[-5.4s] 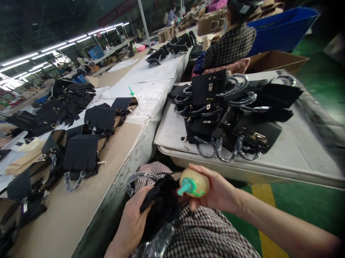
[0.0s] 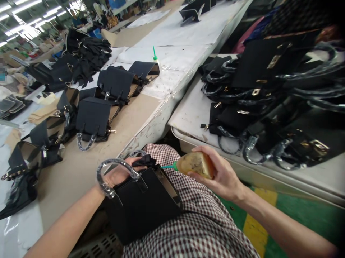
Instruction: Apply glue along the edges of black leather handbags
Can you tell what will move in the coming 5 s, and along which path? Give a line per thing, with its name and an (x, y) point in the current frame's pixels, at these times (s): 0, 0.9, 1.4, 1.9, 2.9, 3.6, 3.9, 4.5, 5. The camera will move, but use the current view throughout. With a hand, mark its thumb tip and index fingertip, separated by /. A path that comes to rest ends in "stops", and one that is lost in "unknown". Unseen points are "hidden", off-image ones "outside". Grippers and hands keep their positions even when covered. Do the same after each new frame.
amber glue bottle with green nozzle: (194, 165) (202, 180) (197, 173) (201, 180) (203, 188) (209, 169) (205, 175) (200, 181) (198, 180)
black leather handbag with wrapped handles: (143, 203) (144, 206) (144, 206) (144, 207) (145, 209) (148, 201) (152, 211) (150, 214) (151, 216)
left hand: (147, 168)/(151, 163) (150, 171)/(153, 165) (150, 171)/(154, 166) (150, 171)/(154, 166) (151, 174)/(154, 168) (145, 197)/(150, 196) (150, 220)/(153, 217) (148, 224)/(150, 216) (149, 226)/(152, 218)
right hand: (191, 173)/(194, 152) (196, 187)/(195, 171) (194, 182)/(199, 160) (197, 188)/(197, 167) (198, 196)/(197, 179) (209, 166)/(209, 160) (203, 178)/(205, 165) (197, 182)/(197, 170) (195, 181)/(196, 169)

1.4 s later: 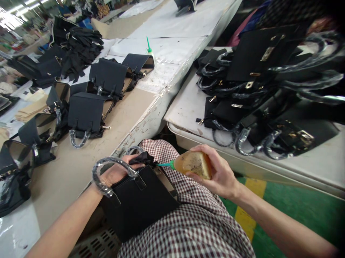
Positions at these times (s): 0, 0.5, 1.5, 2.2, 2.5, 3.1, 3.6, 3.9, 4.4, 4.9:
amber glue bottle with green nozzle: (191, 164) (195, 171) (197, 179) (203, 161) (199, 167) (194, 173) (193, 172) (199, 171) (195, 180) (201, 178)
black leather handbag with wrapped handles: (140, 199) (140, 199) (141, 202) (144, 194) (148, 203) (146, 206) (147, 208) (146, 208) (145, 213) (146, 212)
left hand: (146, 165)/(149, 160) (146, 165)/(150, 160) (146, 168)/(150, 162) (140, 190)/(145, 189) (145, 212)/(148, 208) (144, 215)/(146, 208) (145, 217)/(148, 210) (144, 222)/(146, 211) (143, 225)/(147, 216) (142, 223)/(148, 216)
right hand: (188, 174)/(193, 151) (191, 179)/(191, 159) (192, 187)/(191, 170) (203, 158)/(203, 152) (197, 169)/(200, 157) (191, 174)/(192, 163) (190, 173)/(191, 161) (197, 168)/(197, 162) (191, 180)/(192, 170) (197, 175)/(197, 172)

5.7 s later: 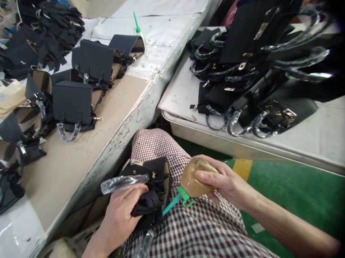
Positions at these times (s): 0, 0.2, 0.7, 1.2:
amber glue bottle with green nozzle: (197, 178) (198, 176) (198, 165) (201, 167)
right hand: (196, 170)/(192, 170) (196, 170)/(192, 168) (194, 163)/(195, 155) (197, 166)/(198, 157)

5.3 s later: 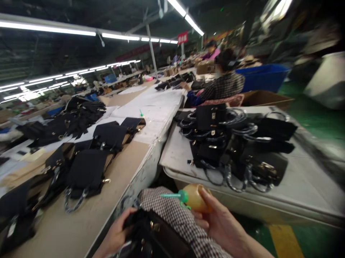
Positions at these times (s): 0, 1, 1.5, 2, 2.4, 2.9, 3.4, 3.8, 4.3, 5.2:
amber glue bottle with green nozzle: (196, 198) (180, 222) (159, 196) (155, 169) (182, 194) (179, 212) (173, 220) (184, 213) (185, 213) (187, 201)
black leather handbag with wrapped handles: (159, 237) outside outside outside outside outside outside outside outside outside
left hand: (140, 221)/(142, 217) (140, 234)/(143, 230) (146, 244)/(154, 219) (134, 241)/(139, 227) (126, 230)/(123, 222) (128, 234)/(124, 221) (126, 238)/(122, 225) (130, 237)/(123, 225) (129, 237)/(124, 223) (140, 228)/(148, 214)
right hand: (200, 191)/(192, 199) (178, 203)/(167, 215) (159, 182)/(150, 189) (154, 160)/(152, 167) (184, 192)/(179, 180) (178, 230)/(175, 190) (171, 233)/(170, 199) (182, 216)/(184, 197) (182, 220)/(184, 196) (184, 207)/(184, 190)

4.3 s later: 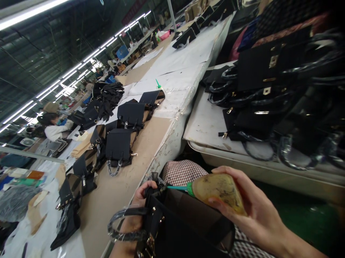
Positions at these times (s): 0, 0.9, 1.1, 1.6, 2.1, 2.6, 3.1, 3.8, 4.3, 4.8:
amber glue bottle with green nozzle: (216, 191) (219, 177) (211, 175) (217, 183) (225, 198) (230, 191) (229, 197) (218, 180) (222, 186) (225, 185)
black leather handbag with wrapped handles: (184, 226) (181, 227) (180, 227) (179, 230) (179, 231) (179, 233) (178, 228) (175, 218) (174, 218) (174, 222)
left hand: (157, 200)/(153, 188) (167, 193)/(174, 183) (166, 193)/(173, 183) (169, 193)/(174, 184) (172, 192)/(174, 185) (170, 194)/(173, 187) (166, 197)/(171, 190) (165, 229)/(183, 223) (166, 229)/(183, 224) (165, 236)/(183, 228)
right hand: (211, 198)/(216, 174) (215, 183)/(214, 166) (207, 182)/(207, 163) (213, 189)/(211, 172) (220, 205)/(217, 189) (225, 195)/(223, 181) (225, 201)/(224, 190) (215, 184)/(216, 170) (218, 188)/(218, 176) (221, 185)/(223, 178)

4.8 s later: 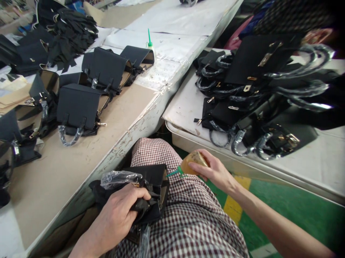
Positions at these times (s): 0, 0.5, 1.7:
amber glue bottle with green nozzle: (193, 163) (191, 174) (199, 199)
black leather handbag with wrapped handles: (139, 195) (139, 202) (138, 203)
left hand: (127, 208)/(148, 201) (131, 223)/(151, 221) (131, 219)/(151, 216)
right hand: (191, 163)/(193, 157) (187, 173)/(190, 168) (198, 194)/(194, 192)

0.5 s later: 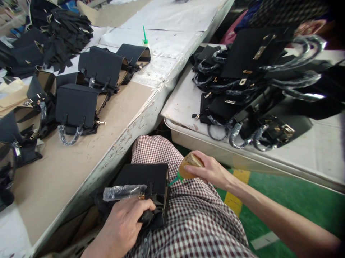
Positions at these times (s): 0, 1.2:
amber glue bottle with green nozzle: (190, 166) (198, 188)
right hand: (186, 166)/(189, 161) (196, 183)/(193, 182)

